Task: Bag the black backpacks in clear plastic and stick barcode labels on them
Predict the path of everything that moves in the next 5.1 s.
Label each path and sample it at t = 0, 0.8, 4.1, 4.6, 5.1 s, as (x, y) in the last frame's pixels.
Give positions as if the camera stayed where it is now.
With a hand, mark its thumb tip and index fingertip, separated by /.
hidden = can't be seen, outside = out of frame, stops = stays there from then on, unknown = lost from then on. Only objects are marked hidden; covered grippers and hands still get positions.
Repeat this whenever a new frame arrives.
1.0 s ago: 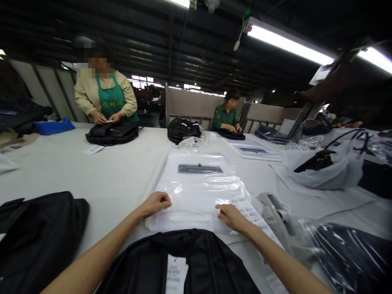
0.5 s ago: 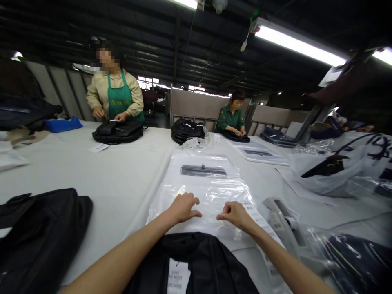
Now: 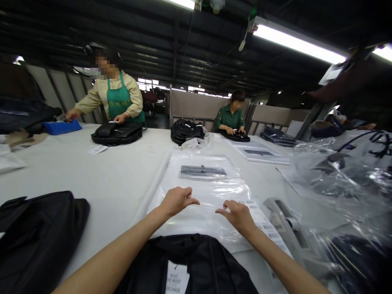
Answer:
clear plastic bag: (203, 194) (194, 200) hidden hidden outside
left hand: (197, 199)/(188, 199) (129, 190)/(125, 192) unknown
right hand: (219, 210)/(225, 210) (243, 197)/(243, 197) unknown

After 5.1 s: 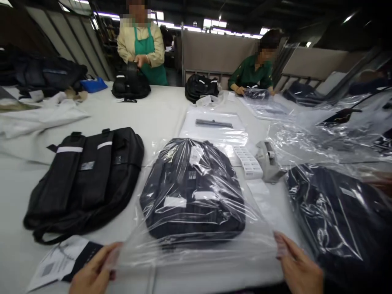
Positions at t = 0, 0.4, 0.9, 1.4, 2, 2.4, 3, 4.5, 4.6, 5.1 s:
clear plastic bag: (194, 204) (192, 222) (192, 223) (190, 257) (190, 215) (190, 209) (191, 207) stops
left hand: (115, 259)/(118, 251) outside/(107, 282) outside/(110, 291) outside (171, 260)/(174, 253) (167, 261)/(174, 261) outside/(185, 287) (178, 256)/(179, 261) (179, 256)/(179, 261) (187, 255)/(178, 257)
right hand: (271, 246)/(270, 239) (278, 266)/(275, 253) (281, 280)/(276, 261) outside/(276, 277) (205, 247)/(203, 245) (208, 251)/(207, 252) (208, 252)/(207, 251) (221, 284)/(219, 264) (222, 281)/(221, 264) (233, 276)/(219, 262)

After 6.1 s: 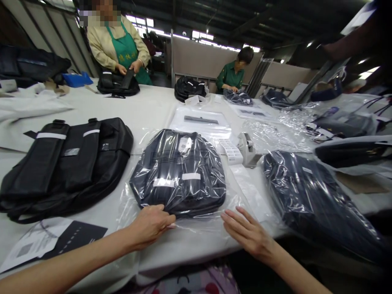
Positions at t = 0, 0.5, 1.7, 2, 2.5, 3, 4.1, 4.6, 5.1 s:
left hand: (176, 224)/(166, 229) (175, 211)/(170, 219) (178, 198)/(172, 208) (152, 200)/(163, 197) (115, 211)/(124, 223) (167, 225)/(170, 222) unknown
right hand: (235, 233)/(224, 228) (228, 199)/(224, 205) (182, 210)/(177, 192) (177, 201)/(179, 205) (178, 199)/(180, 204) (175, 196)/(177, 198) (267, 149)/(265, 152) (262, 147)/(262, 151) (252, 162)/(256, 169)

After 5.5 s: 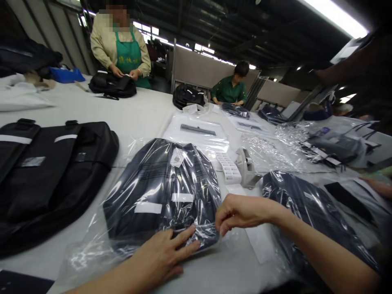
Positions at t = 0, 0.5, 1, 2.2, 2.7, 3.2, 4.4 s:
black backpack with white tag: (162, 196) (166, 197) (173, 196) hidden hidden hidden (173, 201)
clear plastic bag: (162, 200) (166, 201) (173, 199) hidden hidden hidden (173, 201)
left hand: (175, 271)/(200, 245) (177, 272)/(200, 245) (178, 281)/(189, 259) unknown
right hand: (224, 231)/(221, 238) (204, 221)/(205, 207) (170, 232)/(164, 233) (261, 166)/(261, 171) (262, 174)/(262, 178) (256, 190)/(257, 196) (125, 242)/(128, 217)

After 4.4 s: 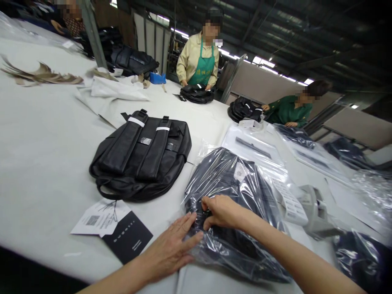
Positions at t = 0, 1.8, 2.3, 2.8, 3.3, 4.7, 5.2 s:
black backpack with white tag: (233, 211) (229, 242) (251, 260) (268, 201) (268, 201) (268, 201) (236, 209)
clear plastic bag: (233, 211) (229, 242) (251, 260) (268, 201) (268, 201) (268, 201) (236, 209)
small white barcode label: hidden hidden hidden hidden hidden (341, 219) (245, 190)
right hand: (205, 231)/(205, 209) (318, 251)/(291, 246) (280, 255)/(275, 237) (324, 233)/(318, 228) (308, 219)/(302, 220) (349, 217)/(343, 217) (249, 190)/(249, 195)

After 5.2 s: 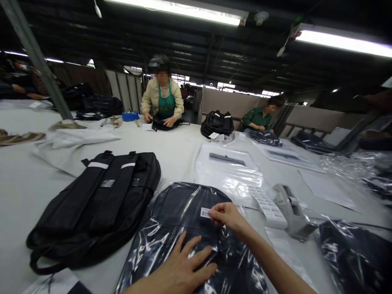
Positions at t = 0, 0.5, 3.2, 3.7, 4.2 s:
black backpack with hang tags: (98, 204) (98, 204) (98, 204) (98, 204) (113, 204)
left hand: outside/(220, 269) (201, 250)/(205, 215) unknown

